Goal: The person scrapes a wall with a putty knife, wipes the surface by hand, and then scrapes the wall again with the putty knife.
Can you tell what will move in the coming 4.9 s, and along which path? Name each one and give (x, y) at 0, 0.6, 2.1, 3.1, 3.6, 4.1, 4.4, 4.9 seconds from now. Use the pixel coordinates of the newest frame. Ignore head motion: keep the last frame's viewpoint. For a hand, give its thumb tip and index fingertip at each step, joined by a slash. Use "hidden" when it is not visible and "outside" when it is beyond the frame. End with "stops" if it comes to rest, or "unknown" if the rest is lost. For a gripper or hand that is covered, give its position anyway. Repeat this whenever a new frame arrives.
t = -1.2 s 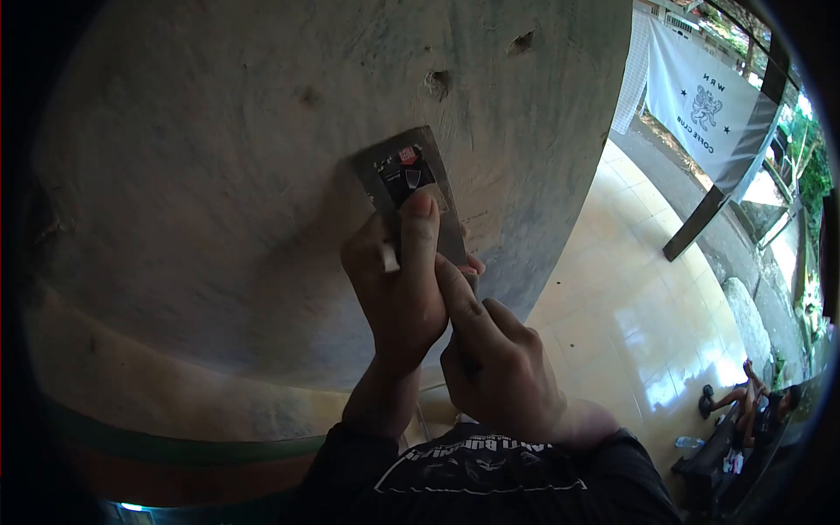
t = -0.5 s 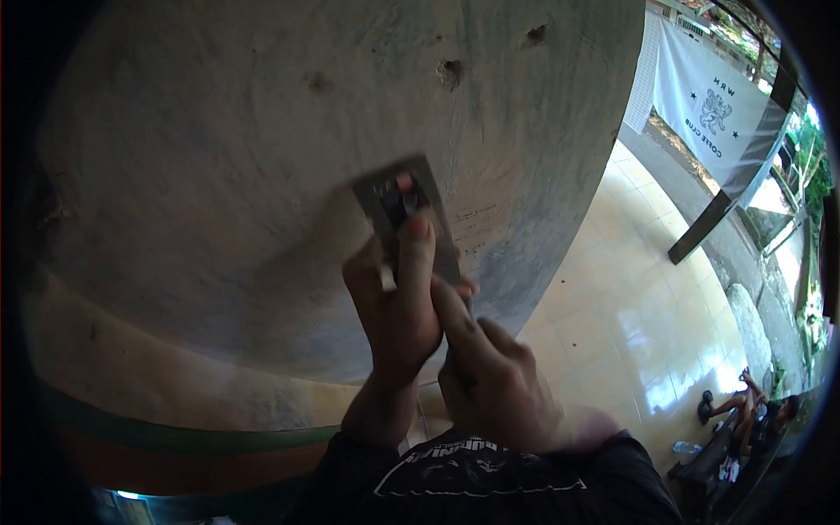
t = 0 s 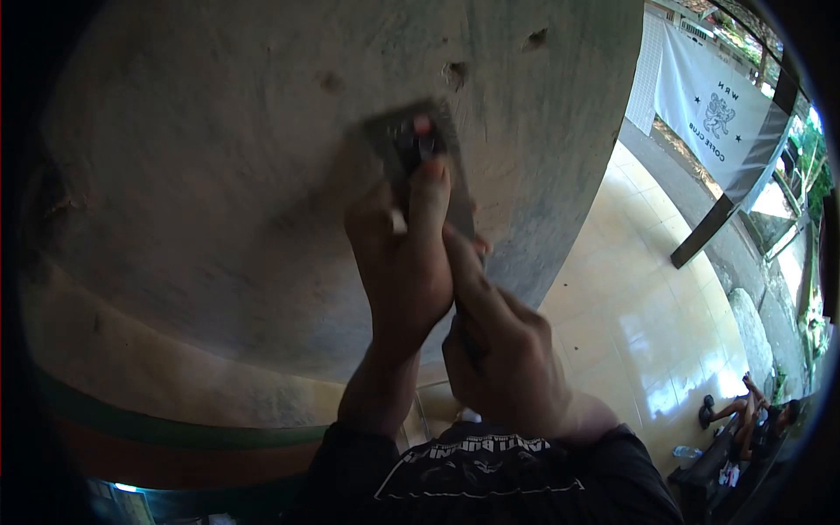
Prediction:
metal putty knife with label: (436, 190) (424, 172) (442, 197) (458, 161) (474, 184) (480, 212) (487, 208) (468, 230)
left hand: (433, 161)/(463, 193) (421, 154)/(447, 179) (449, 161)/(466, 175) (457, 138)/(477, 165) (473, 148)/(494, 181) (485, 198)/(497, 216) (494, 191)/(504, 213) (470, 197)/(488, 211)
right hand: (473, 331)/(454, 247) (450, 309)/(436, 220) (473, 290)/(455, 221) (492, 284)/(473, 211) (501, 298)/(488, 214) (500, 324)/(490, 253) (508, 328)/(496, 255) (495, 329)/(478, 257)

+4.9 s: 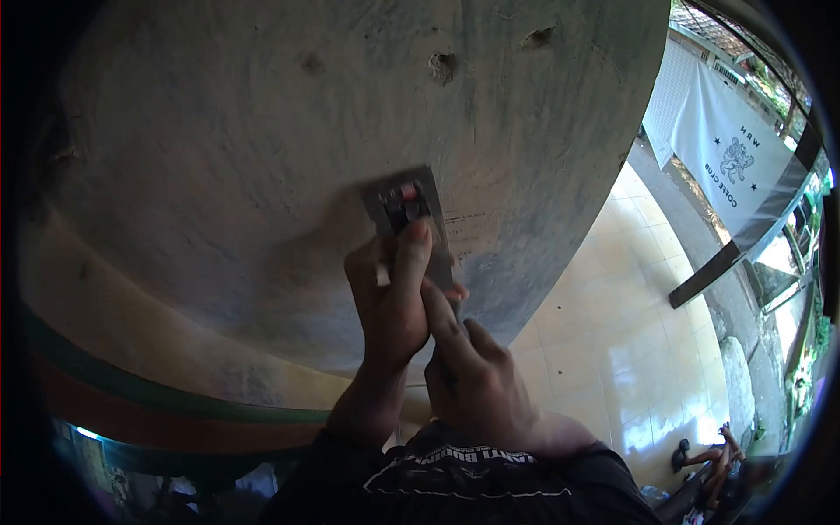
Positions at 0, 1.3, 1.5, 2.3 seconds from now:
metal putty knife with label: (420, 244) (400, 229) (407, 216) (433, 227)
left hand: (419, 212)/(443, 227) (394, 211)/(420, 227) (400, 202)/(426, 217) (436, 195)/(454, 228)
right hand: (441, 348)/(425, 274) (427, 343)/(403, 273) (431, 335)/(410, 264) (451, 339)/(444, 263)

